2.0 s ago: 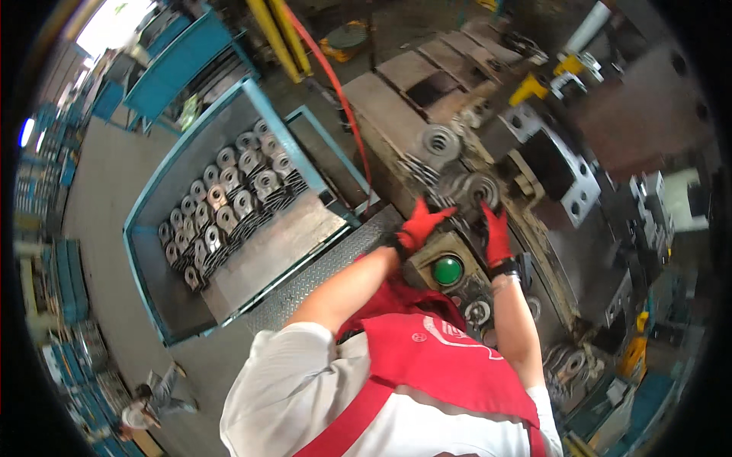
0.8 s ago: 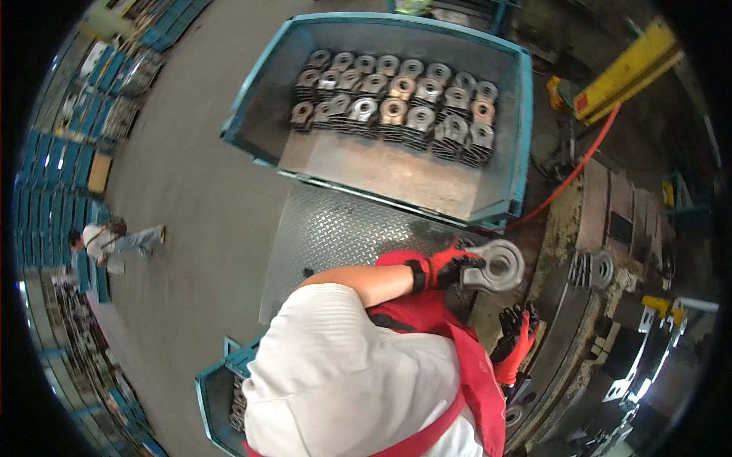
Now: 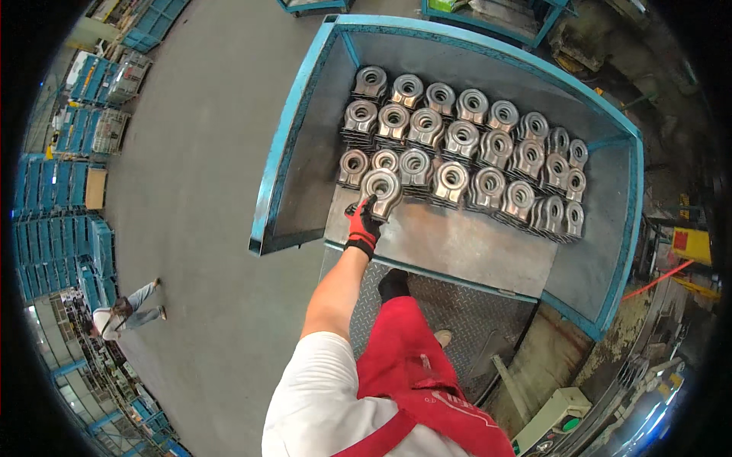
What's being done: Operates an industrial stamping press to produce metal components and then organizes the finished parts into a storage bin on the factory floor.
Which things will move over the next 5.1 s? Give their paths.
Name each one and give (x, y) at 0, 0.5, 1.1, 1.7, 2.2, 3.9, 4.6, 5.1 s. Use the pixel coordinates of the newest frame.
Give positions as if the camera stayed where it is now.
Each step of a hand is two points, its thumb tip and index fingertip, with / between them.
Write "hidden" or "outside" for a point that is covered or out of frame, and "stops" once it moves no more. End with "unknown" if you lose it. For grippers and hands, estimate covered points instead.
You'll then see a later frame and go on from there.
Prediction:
stack of stamped metal brackets: (380, 191) (382, 156) stops
stack of stamped metal brackets: (632, 368) (632, 368) (632, 368) (632, 368) (632, 368) (349, 189) (352, 156) (345, 160)
left hand: (369, 198)/(372, 194) (373, 167)/(373, 163) (364, 166)/(357, 169) (408, 227)/(409, 232) (594, 346)/(594, 328) (352, 195)/(353, 190) (371, 170)/(352, 162) (395, 239)/(396, 232)
right hand: (470, 391)/(473, 388) (454, 407)/(455, 407) (445, 404)/(447, 404) (477, 374)/(479, 370) (611, 398)/(610, 393) (482, 350)/(483, 344) (484, 322)/(489, 322) (489, 292)/(492, 289)

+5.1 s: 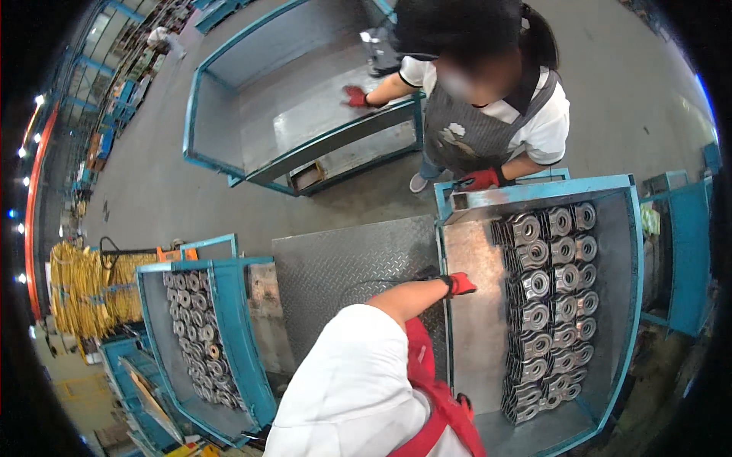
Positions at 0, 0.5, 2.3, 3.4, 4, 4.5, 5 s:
single stamped metal bracket: hidden hidden (364, 254) (467, 289) (469, 297) (469, 302) (468, 309)
left hand: (466, 293)/(471, 291) (347, 296)/(341, 291) (332, 273)/(349, 264) (406, 260)/(441, 274) (430, 284)/(452, 272) (451, 312)/(469, 301) (436, 332)/(463, 317)
right hand: (462, 391)/(461, 390) (473, 383)/(470, 382) (499, 309)/(497, 300) (497, 330)/(503, 302) (485, 338)/(507, 312) (479, 340)/(507, 318) (482, 341)/(497, 321)

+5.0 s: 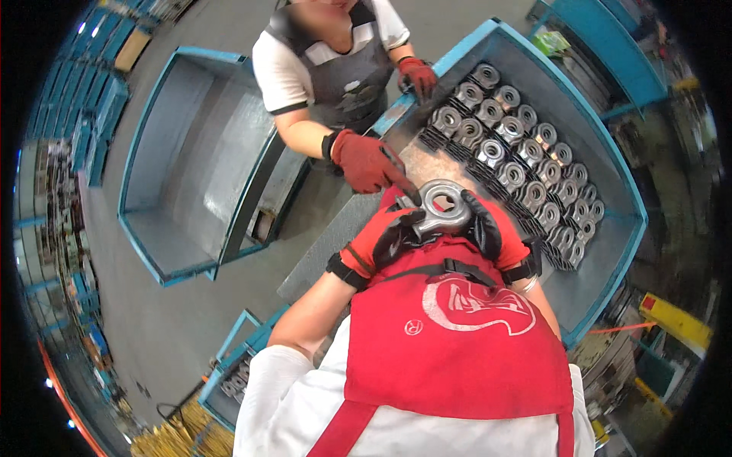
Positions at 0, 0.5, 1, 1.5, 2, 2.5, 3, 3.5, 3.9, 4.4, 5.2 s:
single stamped metal bracket: (439, 209) (446, 199) (453, 193) (450, 193) (453, 199) (527, 161) (588, 136) (536, 198) (479, 293) (487, 280) (513, 235)
left hand: (421, 240)/(430, 213) (413, 236)/(423, 217) (426, 213)/(436, 201) (426, 209)/(437, 198) (427, 216)/(436, 211) (416, 183)/(424, 176) (486, 154)/(489, 114) (447, 175)/(447, 146) (461, 180)/(465, 156) (479, 190)/(477, 164) (486, 199)/(484, 181)
right hand: (464, 219)/(460, 195) (466, 225)/(474, 197) (489, 201)/(484, 184) (485, 197)/(476, 183) (476, 220)/(474, 204) (535, 191)/(541, 178) (609, 146)/(602, 144) (556, 216)/(554, 210) (491, 302)/(493, 302) (501, 286)/(499, 287) (526, 266)/(533, 249)

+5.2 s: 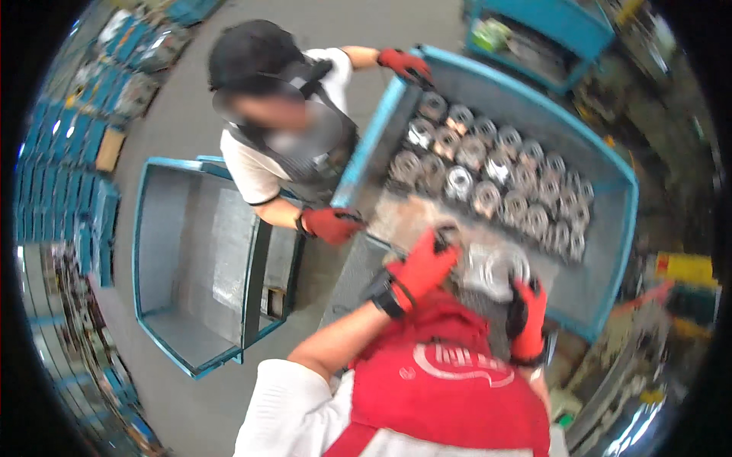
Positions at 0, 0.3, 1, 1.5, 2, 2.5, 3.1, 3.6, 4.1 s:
single stamped metal bracket: (495, 271) (503, 251) (493, 251) (494, 253) (491, 257) (483, 256) (465, 262) (538, 290) (571, 333)
left hand: (454, 251)/(450, 231) (452, 240)/(458, 229) (440, 230)/(444, 241) (441, 235)/(448, 238) (447, 241)/(454, 242) (460, 251)/(452, 247) (427, 235)/(431, 239) (488, 281)/(517, 250) (551, 268)/(564, 258)
right hand: (515, 297)/(518, 279) (524, 282)/(523, 267) (522, 284)/(519, 267) (523, 288)/(521, 266) (522, 285)/(518, 266) (510, 284)/(503, 264) (512, 278)/(488, 265) (566, 346)/(608, 300) (570, 374)/(597, 354)

